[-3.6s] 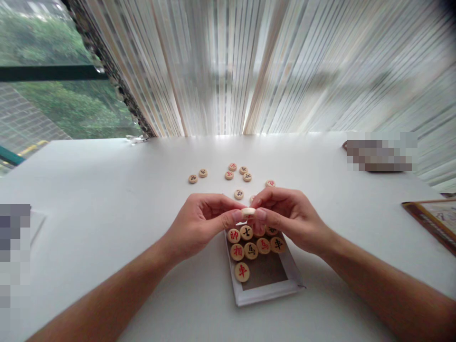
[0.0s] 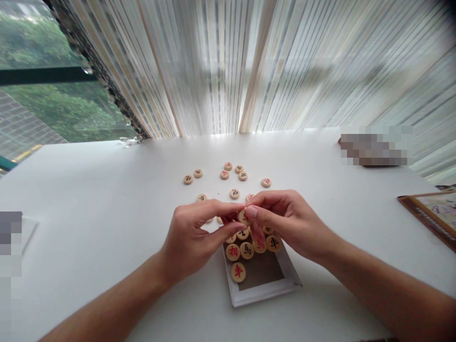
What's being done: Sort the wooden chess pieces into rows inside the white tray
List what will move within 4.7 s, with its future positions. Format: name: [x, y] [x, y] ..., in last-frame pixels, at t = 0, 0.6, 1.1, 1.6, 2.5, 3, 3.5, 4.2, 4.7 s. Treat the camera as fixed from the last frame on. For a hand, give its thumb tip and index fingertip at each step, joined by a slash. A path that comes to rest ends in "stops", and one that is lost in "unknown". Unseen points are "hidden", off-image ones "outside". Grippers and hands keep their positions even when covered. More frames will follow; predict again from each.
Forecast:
round wooden chess piece with red chariot character: [244, 217] [247, 216] [245, 217] [241, 208] [240, 207] [241, 208] [243, 216] [244, 219] [247, 223]
left hand: [244, 228]/[249, 208] [245, 225]/[251, 209] [244, 228]/[246, 212] [236, 216]/[241, 201] [237, 215]/[238, 199] [241, 219]/[240, 203] [245, 227]/[247, 206] [248, 231]/[252, 213] [243, 231]/[246, 218]
right hand: [242, 216]/[242, 223] [237, 235]/[245, 223] [239, 235]/[237, 222] [244, 216]/[233, 205] [243, 217]/[239, 204] [241, 220]/[236, 204] [238, 222]/[235, 219] [239, 221]/[243, 232] [236, 246]/[238, 232]

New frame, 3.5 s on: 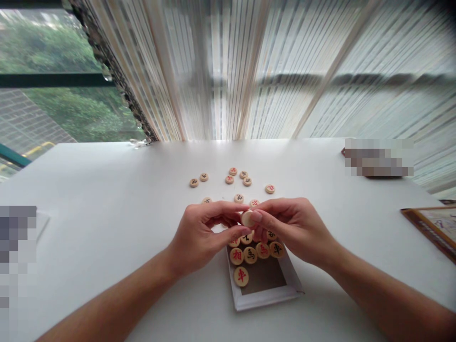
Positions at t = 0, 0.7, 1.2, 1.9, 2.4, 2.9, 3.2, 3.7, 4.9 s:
round wooden chess piece with red chariot character: [249, 219] [250, 223] [253, 227] [246, 217] [253, 228] [250, 255] [246, 277] [246, 278] [243, 275]
left hand: [251, 231]/[253, 210] [253, 235]/[258, 217] [248, 235]/[252, 222] [244, 222]/[245, 217] [244, 232]/[253, 232] [224, 213]/[242, 215] [226, 214]/[241, 217] [227, 214]/[240, 218] [199, 181]/[206, 178]
right hand: [245, 225]/[241, 222] [247, 224]/[249, 235] [243, 248]/[244, 236] [248, 225]/[240, 215] [252, 238]/[249, 233] [254, 261]/[249, 256] [255, 280]/[244, 284] [252, 283]/[243, 285] [280, 178]/[276, 182]

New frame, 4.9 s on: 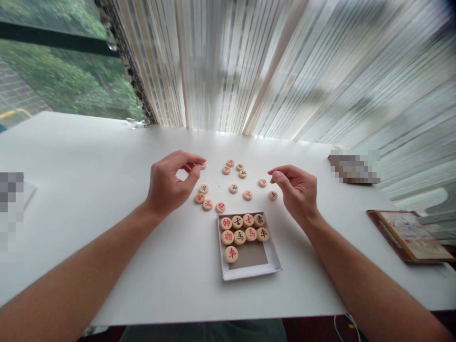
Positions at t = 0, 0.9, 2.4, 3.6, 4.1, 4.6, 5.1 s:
round wooden chess piece with black cannon character: [233, 188] [233, 188] [233, 188] [233, 188] [233, 188] [239, 189] [239, 195]
left hand: [199, 166]/[205, 164] [196, 167]/[200, 165] [197, 168]/[200, 165] [212, 182]/[216, 183] [212, 183]/[218, 184] [219, 184]/[222, 185] [238, 196]/[244, 198]
right hand: [273, 173]/[268, 176] [277, 166]/[273, 171] [273, 169]/[270, 174] [239, 188]/[238, 183] [234, 194]/[228, 185] [235, 193]/[241, 191] [233, 201]/[241, 198]

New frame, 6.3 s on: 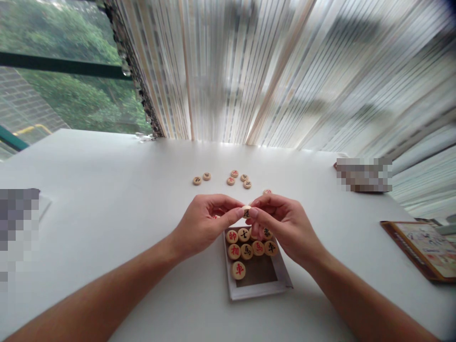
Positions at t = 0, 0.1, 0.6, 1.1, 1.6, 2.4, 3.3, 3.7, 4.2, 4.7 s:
left hand: [247, 212]/[251, 213] [248, 212]/[250, 211] [251, 213]/[254, 212] [251, 214]/[253, 199] [250, 222]/[256, 207] [250, 221]/[258, 207] [251, 224]/[256, 211] [248, 217]/[246, 202] [248, 219]/[251, 203] [248, 216]/[250, 206]
right hand: [243, 218]/[249, 213] [243, 218]/[250, 214] [244, 215]/[248, 214] [246, 215]/[244, 207] [241, 228]/[246, 214] [248, 215]/[237, 207] [243, 225]/[238, 222] [248, 218]/[243, 199] [247, 219]/[244, 208] [248, 215]/[242, 212]

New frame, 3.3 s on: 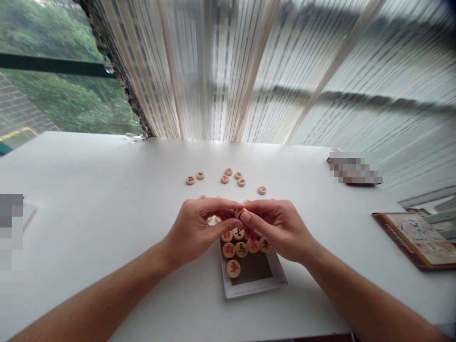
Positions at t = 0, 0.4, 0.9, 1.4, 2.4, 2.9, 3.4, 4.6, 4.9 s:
left hand: [243, 222]/[248, 209] [240, 215]/[238, 201] [240, 218]/[243, 202] [240, 215]/[242, 205] [245, 229]/[248, 218] [245, 231]/[246, 216] [245, 230]/[247, 214] [243, 220]/[243, 211] [238, 218]/[238, 214]
right hand: [234, 224]/[230, 221] [241, 217]/[235, 197] [240, 218]/[236, 207] [240, 214]/[234, 210] [234, 224]/[248, 231] [237, 220]/[248, 231] [240, 223]/[247, 232] [238, 224]/[243, 219] [237, 227]/[238, 213]

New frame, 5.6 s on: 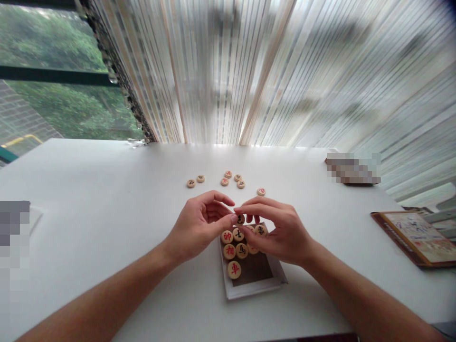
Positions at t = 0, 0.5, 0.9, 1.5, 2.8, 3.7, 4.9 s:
round wooden chess piece with black cannon character: [240, 219] [242, 217] [255, 235] [254, 271] [246, 270] stops
left hand: [245, 223]/[235, 209] [240, 214]/[236, 207] [228, 204]/[229, 204] [229, 206]/[230, 206] [222, 198]/[223, 198] [182, 173]/[183, 174] [224, 199]/[215, 188]
right hand: [242, 227]/[233, 217] [241, 222]/[240, 219] [254, 241]/[252, 236] [257, 275]/[253, 272] [266, 210]/[268, 219] [249, 169]/[250, 173] [214, 198]/[214, 194]

